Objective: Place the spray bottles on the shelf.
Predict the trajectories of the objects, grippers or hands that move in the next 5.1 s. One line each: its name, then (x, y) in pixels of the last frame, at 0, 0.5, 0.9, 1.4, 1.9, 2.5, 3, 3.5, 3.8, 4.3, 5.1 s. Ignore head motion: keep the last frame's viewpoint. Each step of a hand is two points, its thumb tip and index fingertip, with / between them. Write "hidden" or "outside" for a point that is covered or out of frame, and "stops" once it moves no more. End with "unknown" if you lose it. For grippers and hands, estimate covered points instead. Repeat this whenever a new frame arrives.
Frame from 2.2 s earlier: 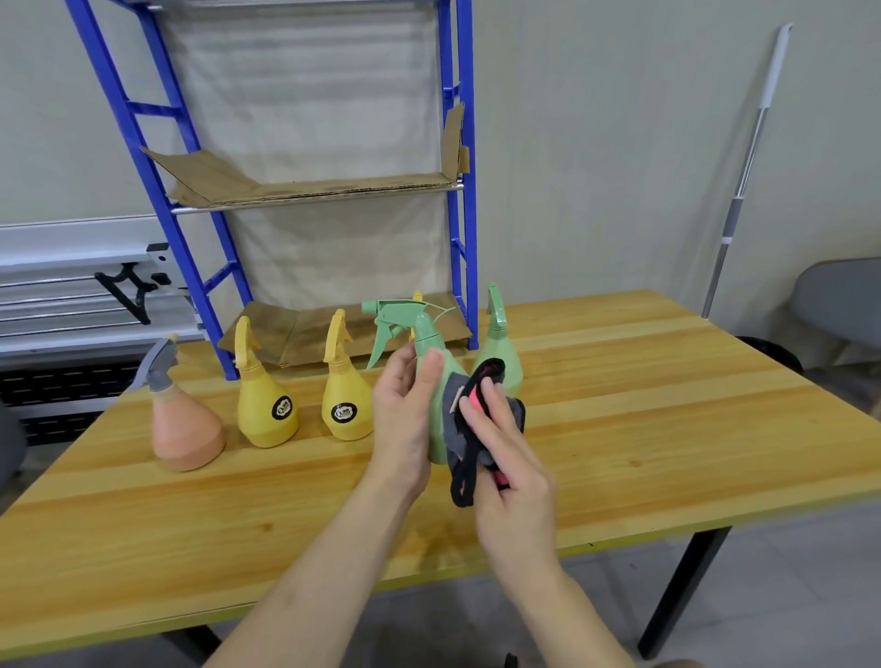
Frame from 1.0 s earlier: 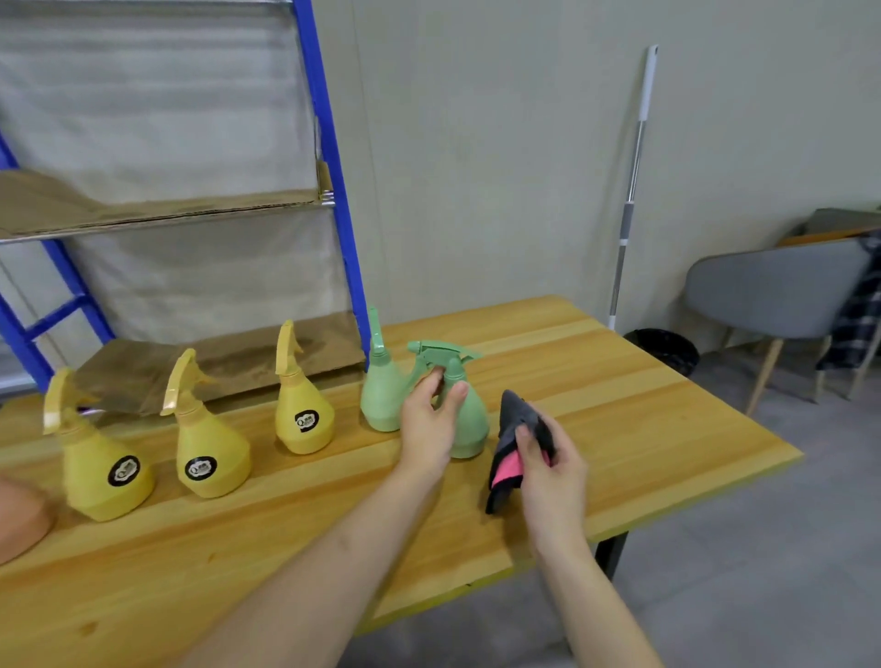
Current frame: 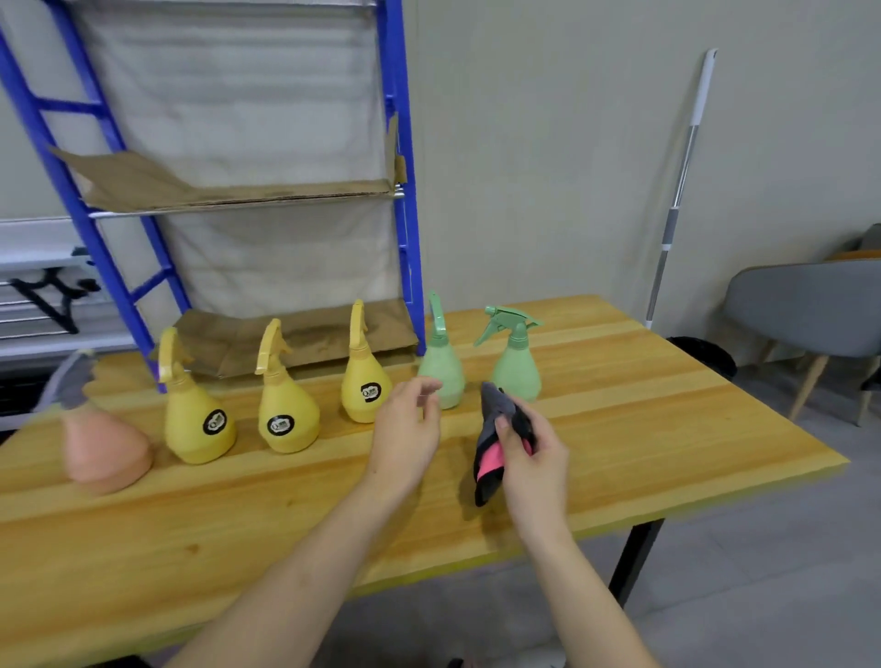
gray and pink cloth: (496, 441) (213, 508) outside outside outside stops
pink spray bottle with gray trigger: (99, 435) (99, 435) (99, 435) (99, 435) (99, 435) (110, 433) (113, 398) (192, 323) (232, 315) (243, 315) (236, 312)
yellow spray bottle: (195, 409) (195, 409) (195, 409) (195, 409) (195, 409) (189, 412) (187, 382) (260, 304) (283, 302) (290, 312) (265, 293)
left hand: (432, 395)/(442, 386) (147, 502)/(168, 484) outside outside outside (87, 405)/(74, 393) (100, 378)/(92, 380) (189, 305)/(180, 303) (230, 296)/(221, 298) (242, 296)/(231, 297) (220, 306)/(212, 288)
right hand: (504, 420)/(505, 395) (226, 503)/(195, 465) outside outside (11, 518)/(11, 492) (135, 377)/(181, 360) (149, 357)/(178, 351) (239, 289)/(249, 280) (269, 284)/(276, 277) (273, 292)/(286, 286) (264, 284)/(277, 281)

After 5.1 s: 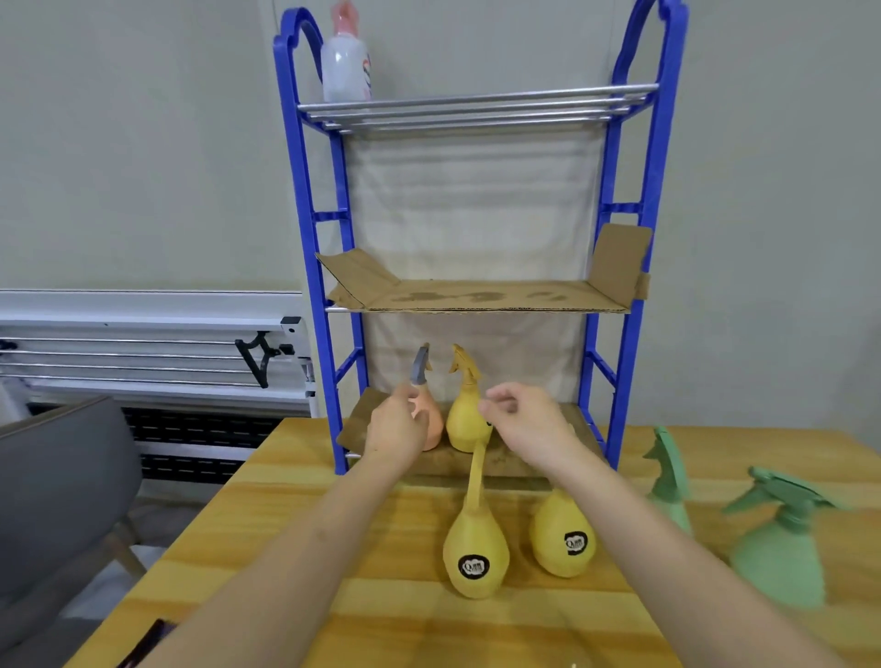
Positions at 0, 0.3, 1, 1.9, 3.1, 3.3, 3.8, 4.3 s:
yellow spray bottle: (475, 536) (475, 536) (489, 482) (524, 411) (535, 404) stops
yellow spray bottle: (562, 521) (562, 521) (562, 521) (562, 521) (571, 518) (572, 519) (517, 419) (412, 237)
green spray bottle: (668, 496) (668, 496) (668, 496) (668, 496) (659, 521) (657, 521) (594, 427) (495, 234)
left hand: (418, 408)/(411, 386) (415, 436)/(416, 418) (402, 437)/(413, 428) (438, 424)/(449, 419) (588, 504)/(567, 481) (588, 506)/(569, 491) (527, 402)/(513, 404) (421, 213)/(412, 213)
right hand: (480, 400)/(485, 394) (450, 479)/(483, 437) (496, 433)/(496, 451) (522, 373)/(527, 379) (655, 489)/(673, 453) (652, 498)/(666, 491) (586, 412)/(596, 386) (492, 208)/(498, 192)

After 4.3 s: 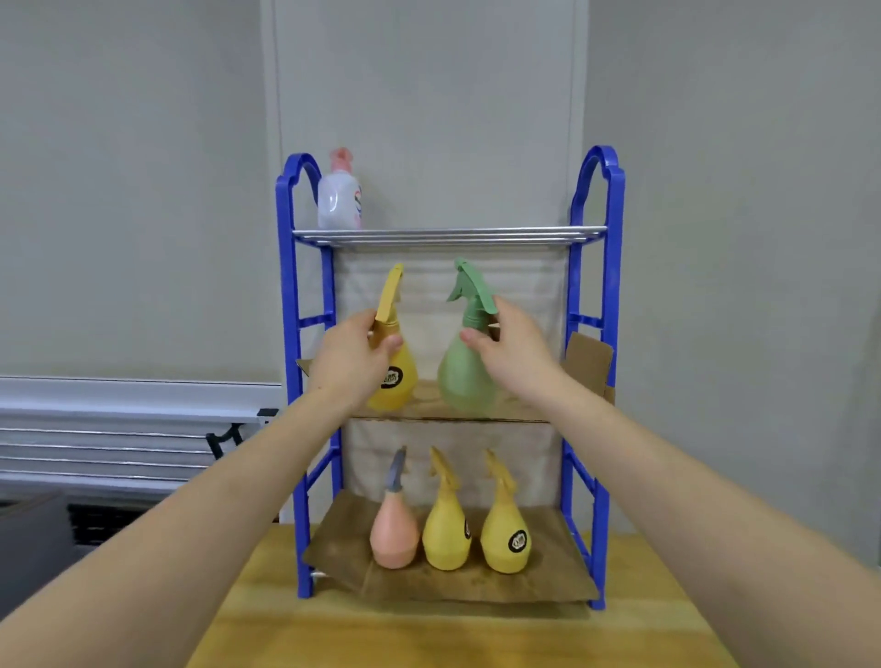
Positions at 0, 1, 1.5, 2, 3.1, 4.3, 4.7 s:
green spray bottle: outside outside outside outside (537, 344) (510, 361) (512, 361)
green spray bottle: (468, 353) (444, 364) stops
left hand: (398, 334)/(391, 332) (390, 362)/(381, 358) (577, 490)/(584, 466) (601, 530)/(616, 528) (444, 402)/(449, 402) (474, 422)/(443, 406) (459, 371)/(431, 350)
right hand: (464, 331)/(470, 315) (453, 364)/(461, 346) (715, 528)/(698, 521) (772, 626)/(754, 604) (538, 287)/(532, 284) (507, 367)/(541, 323) (508, 358)/(527, 329)

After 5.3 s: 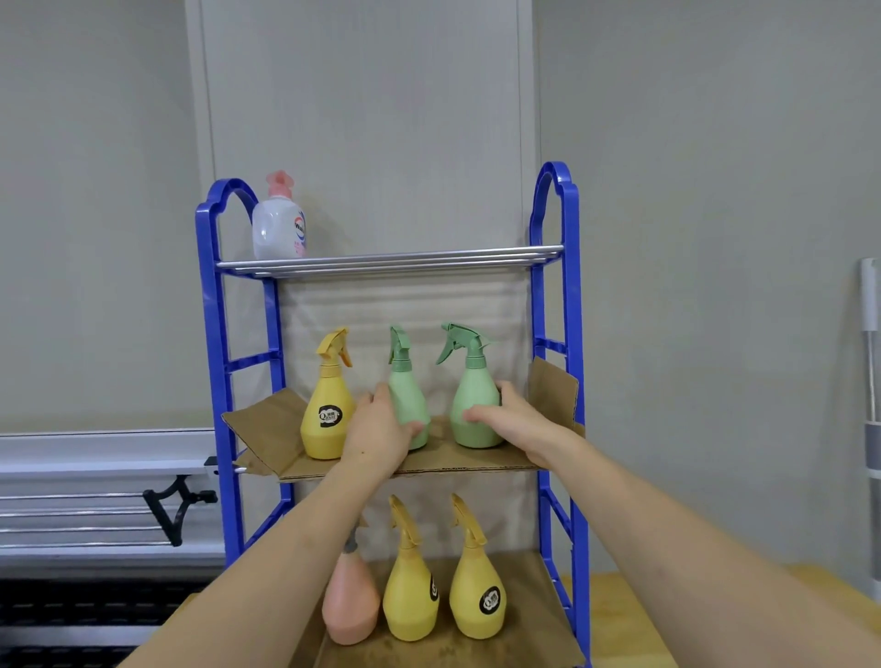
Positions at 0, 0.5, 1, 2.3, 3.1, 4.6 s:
green spray bottle: (405, 397) (413, 395) (422, 396) (412, 397) stops
left hand: (419, 423)/(387, 395) (431, 422)/(400, 391) (437, 425)/(407, 388) (419, 420)/(388, 388) (362, 430)/(327, 400) (363, 422)/(327, 390)

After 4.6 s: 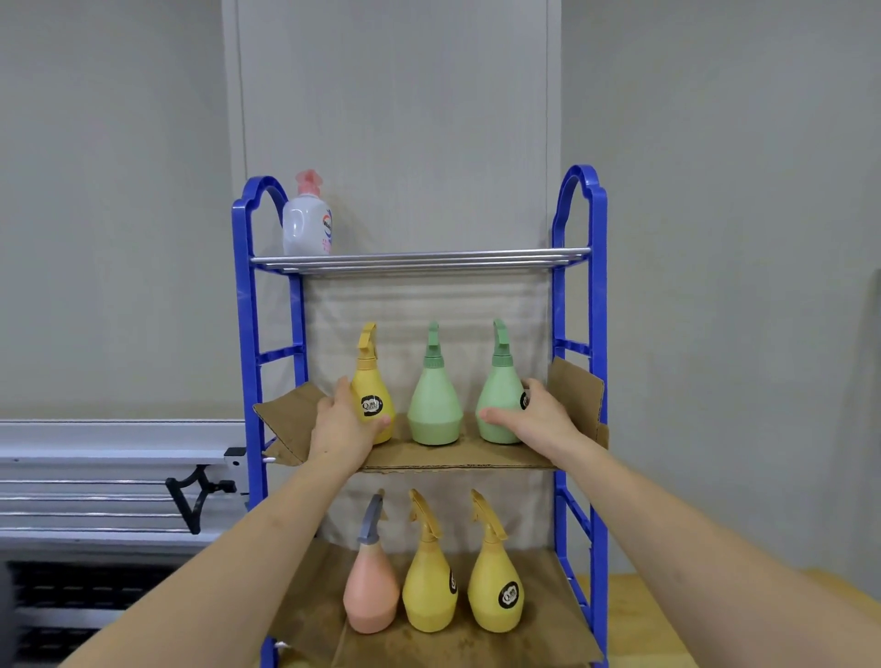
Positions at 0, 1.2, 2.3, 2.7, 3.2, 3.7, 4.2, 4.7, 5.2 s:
yellow spray bottle: (429, 576) (433, 568) (438, 566) (445, 562) (448, 558) (459, 560) stops
yellow spray bottle: (494, 574) (493, 571) (512, 561) stops
left hand: (388, 415)/(353, 384) (446, 587)/(411, 545) (453, 593)/(414, 538) (453, 594)/(428, 535) (463, 598)/(432, 537) (480, 602)/(444, 540) stops
right hand: (481, 411)/(516, 381) (486, 597)/(506, 541) (491, 596)/(528, 549) (499, 592)/(525, 545) (498, 591)/(525, 542) (499, 593)/(523, 545) (501, 596)/(530, 547) stops

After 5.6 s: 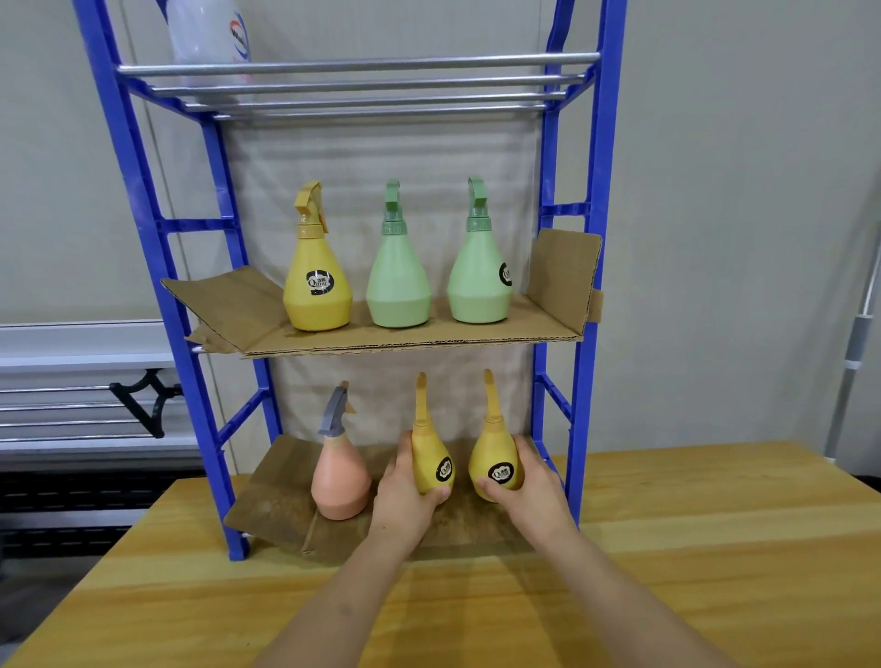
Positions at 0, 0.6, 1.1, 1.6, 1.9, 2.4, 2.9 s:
left hand: (447, 491)/(412, 432) (365, 503)/(316, 449) (373, 496)/(323, 450) stops

